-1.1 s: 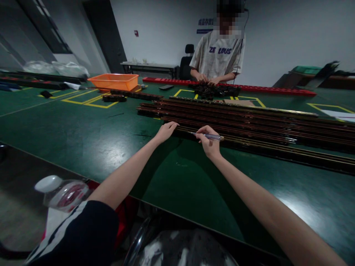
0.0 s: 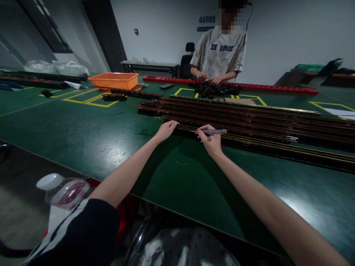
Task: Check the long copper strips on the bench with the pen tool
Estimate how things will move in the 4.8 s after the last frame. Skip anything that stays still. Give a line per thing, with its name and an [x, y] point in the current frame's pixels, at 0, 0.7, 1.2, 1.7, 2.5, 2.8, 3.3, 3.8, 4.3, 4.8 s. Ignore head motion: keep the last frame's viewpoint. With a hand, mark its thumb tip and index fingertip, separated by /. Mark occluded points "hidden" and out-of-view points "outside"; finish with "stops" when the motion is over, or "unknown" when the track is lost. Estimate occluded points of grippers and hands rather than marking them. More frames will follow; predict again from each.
purple pen tool: [211, 132] [214, 131] [213, 132] [214, 132] [221, 135] [222, 135] [225, 137] [228, 136] stops
left hand: [175, 123]/[180, 125] [175, 122]/[180, 124] [175, 122]/[180, 124] [176, 124]/[180, 122] [187, 135]/[189, 126] stops
right hand: [197, 131]/[198, 132] [200, 129]/[199, 131] [200, 130]/[200, 133] [200, 131]/[200, 134] [205, 133]/[205, 134] [206, 134]/[206, 135] [209, 134]/[209, 135] [212, 134]/[212, 135] stops

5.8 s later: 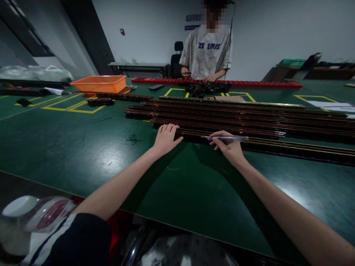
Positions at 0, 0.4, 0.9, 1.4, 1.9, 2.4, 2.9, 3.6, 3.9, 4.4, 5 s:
purple pen tool: [227, 138] [229, 138] [233, 137] [233, 138] [231, 139] [232, 140] [239, 140] [243, 141] [243, 141] [249, 140] [248, 135]
long dark copper-edged strip: [238, 143] [238, 143] [238, 143] [238, 143] [238, 143] [246, 145] stops
left hand: [182, 137]/[178, 128] [182, 136]/[178, 128] [182, 137]/[178, 128] [182, 136]/[178, 128] [183, 136]/[181, 127] [197, 138]/[197, 128] stops
right hand: [210, 138]/[211, 137] [212, 137]/[213, 137] [215, 137]/[215, 136] [215, 137]/[216, 136] [215, 139]/[215, 138] [217, 139]/[216, 137] [222, 140]/[221, 138] [226, 140]/[225, 139] [226, 140]/[225, 138] [230, 140]/[229, 139] [228, 138]/[228, 137]

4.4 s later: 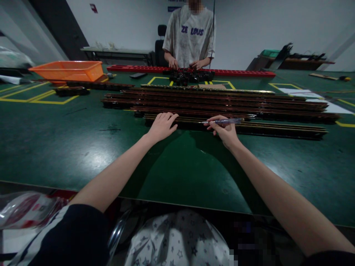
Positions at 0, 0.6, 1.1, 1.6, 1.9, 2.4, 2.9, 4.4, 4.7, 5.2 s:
purple pen tool: [224, 121] [223, 117] [221, 114] [227, 115] [230, 115] [232, 115] [234, 115] [229, 107] [226, 106] [220, 104]
long dark copper-edged strip: [223, 128] [223, 128] [223, 128] [223, 128] [223, 128] [223, 128] [223, 128] [223, 126] [217, 125] [213, 124]
left hand: [176, 124]/[178, 116] [177, 124]/[178, 116] [187, 125]/[187, 116] [190, 125]/[189, 117] [190, 125]/[189, 117] [189, 125]/[189, 117] [189, 125]/[189, 117] [198, 124]/[196, 118] [191, 123]/[189, 119] [188, 126]/[185, 117]
right hand: [207, 122]/[208, 122] [206, 121]/[206, 120] [206, 119]/[206, 119] [210, 120]/[211, 119] [212, 120]/[213, 119] [214, 120]/[216, 119] [215, 120]/[218, 120] [213, 115]/[217, 115] [210, 114]/[213, 114] [205, 112]/[208, 113]

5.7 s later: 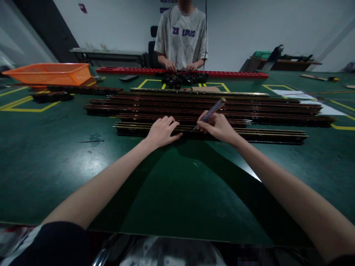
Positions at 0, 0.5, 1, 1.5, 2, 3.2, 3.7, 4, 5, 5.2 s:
long dark copper-edged strip: [205, 133] [205, 133] [205, 133] [205, 133] [204, 133] [198, 132] [197, 133] stops

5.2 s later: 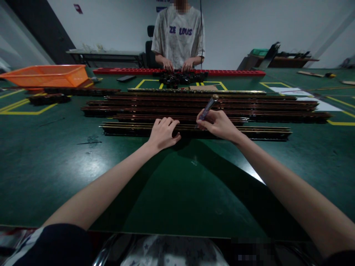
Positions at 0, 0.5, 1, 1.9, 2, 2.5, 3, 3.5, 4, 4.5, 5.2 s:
long dark copper-edged strip: [192, 132] [190, 132] [188, 132] [188, 132] [188, 132] [188, 132] [188, 132] [188, 131] [184, 131] [181, 131] [181, 131]

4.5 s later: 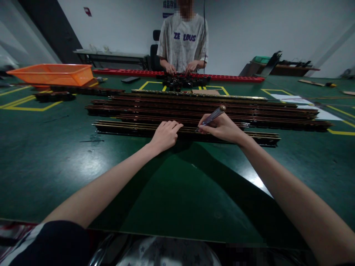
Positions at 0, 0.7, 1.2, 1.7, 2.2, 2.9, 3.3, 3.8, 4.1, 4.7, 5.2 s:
long dark copper-edged strip: [183, 134] [182, 133] [182, 133] [180, 133] [176, 132] [175, 133] [174, 132] [174, 132] [174, 132] [172, 132] [171, 132]
left hand: [175, 133]/[182, 126] [183, 134]/[182, 126] [184, 134]/[181, 126] [180, 133]/[179, 126] [178, 133]/[180, 125] [176, 132]/[181, 126] [180, 134]/[182, 126] stops

